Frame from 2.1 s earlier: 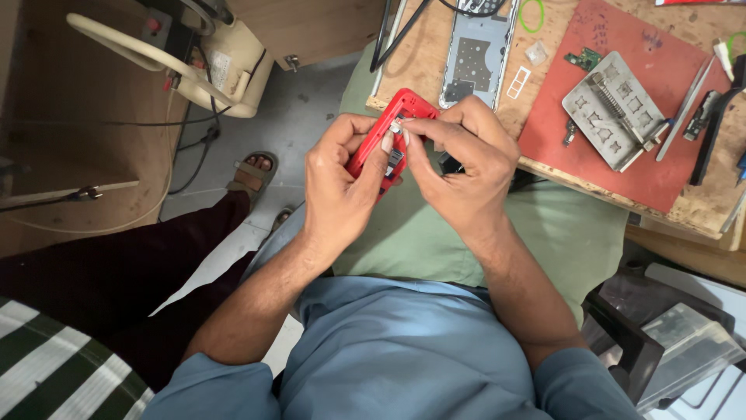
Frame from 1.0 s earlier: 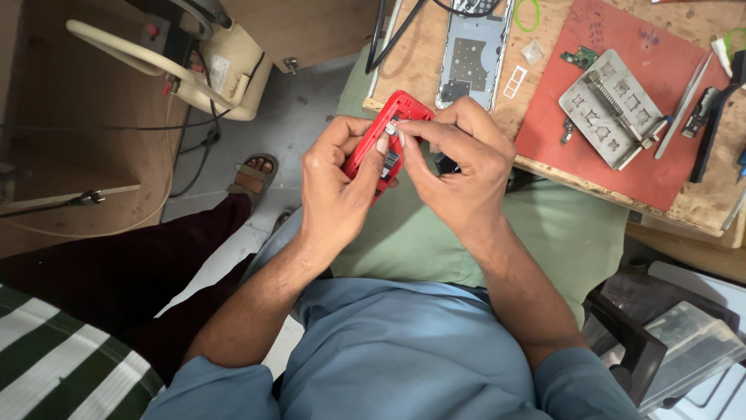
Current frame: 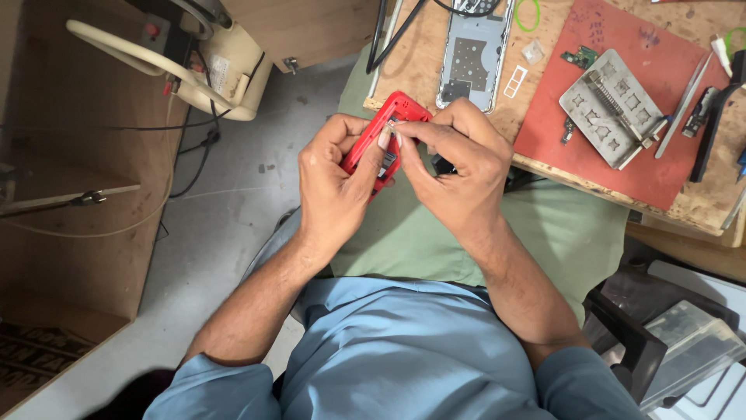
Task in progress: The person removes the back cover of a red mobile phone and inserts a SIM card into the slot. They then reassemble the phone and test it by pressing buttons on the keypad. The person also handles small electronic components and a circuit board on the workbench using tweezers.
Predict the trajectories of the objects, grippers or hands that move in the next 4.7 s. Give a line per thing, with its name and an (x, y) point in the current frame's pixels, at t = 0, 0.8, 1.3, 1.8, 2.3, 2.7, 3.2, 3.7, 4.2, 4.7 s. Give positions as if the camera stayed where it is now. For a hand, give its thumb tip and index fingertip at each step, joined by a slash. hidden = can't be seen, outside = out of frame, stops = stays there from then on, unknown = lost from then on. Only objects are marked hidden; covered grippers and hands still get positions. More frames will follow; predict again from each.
black phone battery: (443, 166) (441, 165) (441, 166) hidden hidden hidden hidden hidden hidden (479, 148)
left hand: (384, 133)/(381, 136) (384, 134)/(381, 138) (384, 134)/(379, 138) (380, 148)/(373, 142) (380, 148)/(373, 142) (378, 147)/(373, 143) (379, 146)/(374, 142) (378, 146)/(373, 142) (377, 145)/(374, 141) (377, 137)/(377, 129)
right hand: (404, 137)/(402, 118) (404, 138)/(402, 120) (405, 138)/(403, 121) (417, 151)/(419, 142) (412, 151)/(409, 136) (405, 148)/(407, 135) (405, 147)/(407, 137) (404, 148)/(405, 135) (405, 146)/(405, 133) (428, 125)/(450, 82)

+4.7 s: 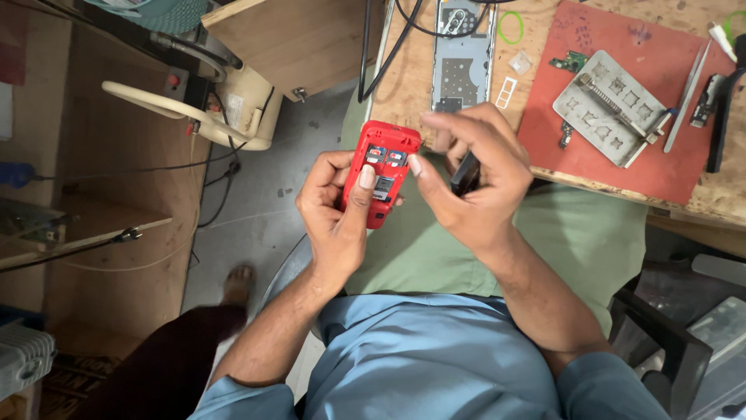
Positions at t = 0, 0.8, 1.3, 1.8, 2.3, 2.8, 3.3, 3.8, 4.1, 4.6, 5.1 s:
red keypad mobile phone: (379, 174) (350, 156) (315, 184) (327, 189) (332, 193) (333, 193) (334, 194) (336, 192) (336, 192) (346, 189) (358, 194)
black phone battery: (465, 174) (449, 177) (432, 185) (410, 179) (408, 162) (410, 153) (409, 160) (402, 173) (404, 167) (380, 193) (358, 218)
left hand: (369, 169)/(370, 161) (336, 163)/(306, 111) (235, 151)/(331, 138) (258, 149)/(355, 134) (279, 152)/(361, 140) (282, 153)/(362, 139) (283, 150)/(365, 136) (282, 152)/(365, 133) (285, 151)/(366, 132) (292, 148)/(371, 130) (312, 150)/(382, 145)
right hand: (415, 155)/(429, 115) (407, 164)/(418, 147) (411, 198)/(402, 171) (410, 174)/(399, 140) (412, 150)/(395, 106) (412, 154)/(409, 102) (411, 161)/(410, 116) (413, 168)/(398, 129) (416, 159)/(403, 120) (391, 188)/(394, 151) (365, 214)/(354, 192)

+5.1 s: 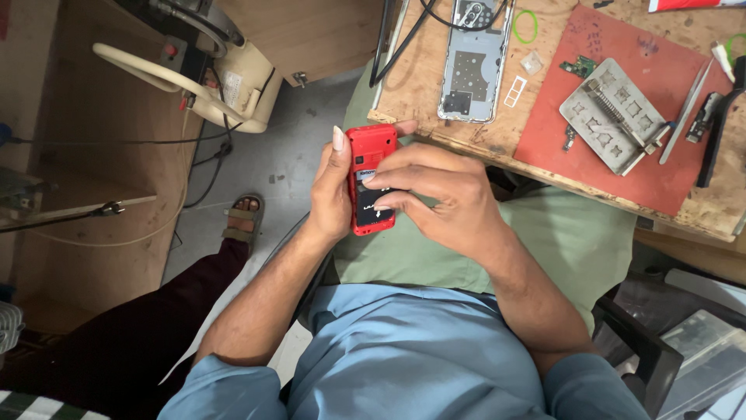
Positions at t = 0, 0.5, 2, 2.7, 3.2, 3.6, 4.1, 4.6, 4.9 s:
red keypad mobile phone: (372, 180) (360, 173) (355, 139) (376, 108) (377, 109) (377, 109) (376, 107) (384, 122) (381, 121)
left hand: (330, 131)/(400, 132) (309, 119)/(387, 114) (331, 96)/(331, 94) (375, 124)/(375, 111) (375, 126)/(374, 112) (374, 126)/(373, 106) (368, 123)/(369, 100) (379, 132)/(371, 109) (375, 137)/(372, 112)
right hand: (379, 200)/(372, 176) (361, 199)/(347, 163) (374, 164)/(366, 122) (395, 137)/(391, 95) (396, 137)/(392, 95) (389, 158)/(391, 94) (376, 166)/(395, 83) (384, 168)/(378, 110) (380, 174)/(372, 104)

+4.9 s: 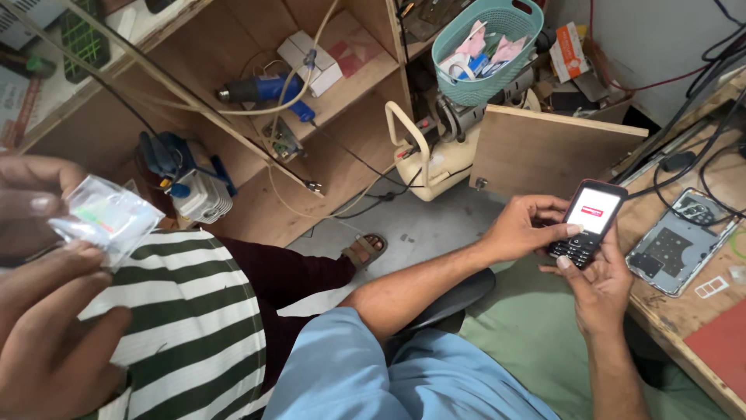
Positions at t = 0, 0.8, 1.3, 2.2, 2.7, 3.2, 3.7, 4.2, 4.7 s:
right hand: (559, 255)/(591, 207) (577, 248)/(604, 212) (573, 249)/(603, 214) (577, 249)/(606, 215) (573, 250)/(600, 216) (572, 249)/(602, 217) (571, 250)/(597, 217) (573, 252)/(599, 218) (577, 253)/(602, 217)

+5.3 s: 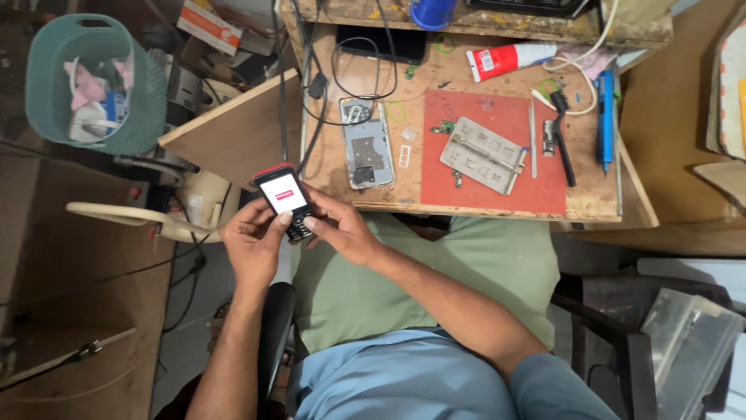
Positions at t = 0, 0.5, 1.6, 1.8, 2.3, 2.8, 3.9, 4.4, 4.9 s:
right hand: (307, 222)/(297, 182) (306, 222)/(298, 181) (302, 220)/(294, 181) (303, 221)/(295, 180) (304, 221)/(295, 182) (303, 219)/(295, 181) (303, 220)/(294, 182) (342, 203)/(331, 174) (461, 190)/(477, 193)

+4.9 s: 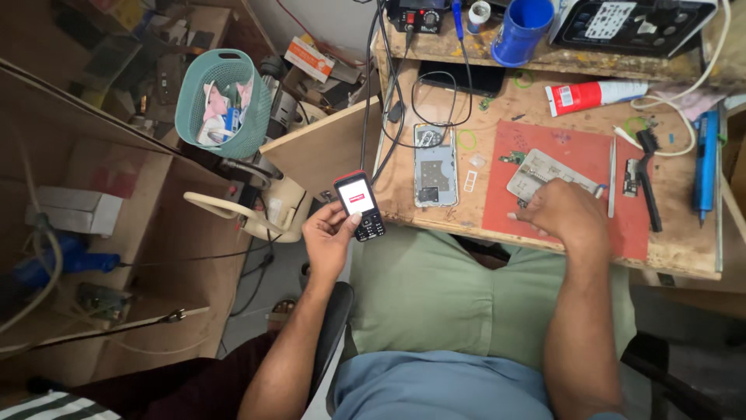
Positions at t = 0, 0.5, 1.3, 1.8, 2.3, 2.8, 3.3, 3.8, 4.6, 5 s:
red keypad mobile phone: (359, 207) (358, 207) (351, 203) (348, 203) stops
metal tweezers: (612, 176) (612, 176) (612, 176) (612, 176) (612, 176) (603, 184) (621, 157) (522, 189) (528, 191) (561, 191)
small narrow circuit board: (521, 208) (513, 206) (500, 213) (494, 215) (492, 213) (498, 213) (498, 213) (498, 213) (513, 207) (535, 200)
left hand: (358, 217)/(353, 202) (354, 215)/(351, 200) (349, 214)/(345, 197) (345, 214)/(340, 198) stops
right hand: (520, 219)/(537, 224) (509, 216)/(524, 226) (502, 218)/(504, 204) (497, 220)/(503, 208) (507, 219)/(508, 198) (608, 178)/(621, 174) (620, 161)/(628, 153) (514, 214)/(520, 200) (514, 214)/(522, 206) (536, 203)/(539, 192)

